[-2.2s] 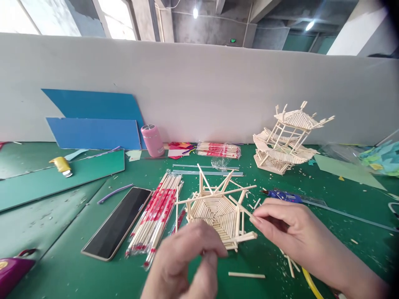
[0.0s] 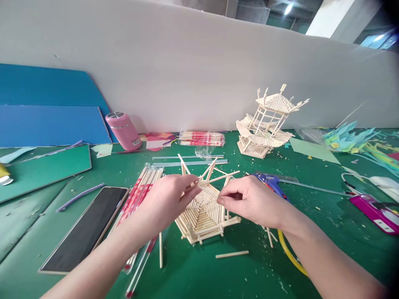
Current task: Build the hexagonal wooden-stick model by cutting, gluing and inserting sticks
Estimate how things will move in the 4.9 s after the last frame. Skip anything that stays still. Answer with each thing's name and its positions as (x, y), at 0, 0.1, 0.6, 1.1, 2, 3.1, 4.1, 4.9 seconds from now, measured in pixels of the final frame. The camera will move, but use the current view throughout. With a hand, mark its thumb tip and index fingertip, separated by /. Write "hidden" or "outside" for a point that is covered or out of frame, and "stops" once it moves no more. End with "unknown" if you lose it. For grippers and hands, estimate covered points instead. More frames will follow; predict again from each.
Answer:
right hand: (225, 200)/(227, 210) (225, 201)/(226, 211) (224, 203)/(227, 213) (223, 202)/(228, 212) (220, 202)/(221, 216) (221, 201)/(223, 215) stops

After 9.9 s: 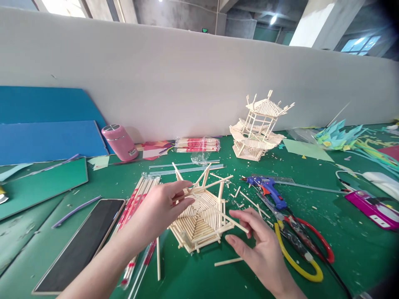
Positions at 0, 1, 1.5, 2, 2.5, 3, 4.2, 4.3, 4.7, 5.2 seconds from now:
left hand: (192, 197)/(192, 187) (224, 219)/(222, 232) (223, 219)/(222, 234) (223, 220)/(223, 232) (227, 230)/(224, 230) (193, 207)/(201, 204) (190, 198)/(186, 206) stops
right hand: (231, 236)/(230, 216) (229, 230)/(224, 226) (229, 229)/(223, 227) (229, 228)/(224, 225) (242, 229)/(234, 213) (216, 195)/(214, 211) (203, 206)/(206, 220) stops

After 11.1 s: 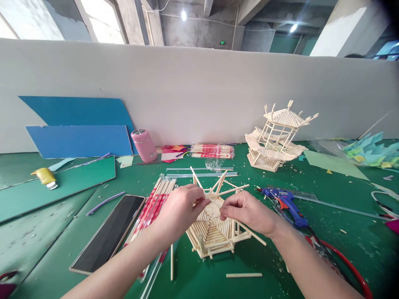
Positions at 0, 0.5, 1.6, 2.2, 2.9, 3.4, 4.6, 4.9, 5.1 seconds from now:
left hand: (207, 200)/(202, 208) (207, 198)/(203, 208) (207, 200)/(203, 208) (207, 199)/(203, 208) (206, 200)/(203, 207) (200, 207)/(203, 204) (208, 204)/(212, 202) stops
right hand: (219, 211)/(220, 223) (219, 211)/(220, 223) (220, 212)/(221, 223) (220, 211)/(220, 223) (219, 211)/(221, 222) (255, 196)/(248, 207) (219, 207)/(223, 217) stops

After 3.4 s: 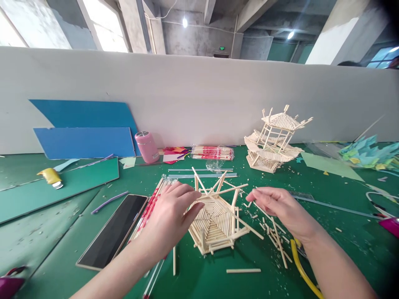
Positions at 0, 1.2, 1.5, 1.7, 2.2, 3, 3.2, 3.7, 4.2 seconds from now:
short wooden stick: (243, 271) (243, 271) (243, 271) (243, 271) (243, 271) (243, 271) (243, 271) (245, 276) (218, 256)
left hand: (202, 203)/(204, 201) (209, 201)/(213, 199) (209, 202)/(215, 198) (210, 202)/(215, 199) (210, 200)/(214, 198) (165, 261)/(170, 261) outside outside (217, 297)/outside
right hand: (253, 193)/(247, 204) (220, 203)/(224, 213) stops

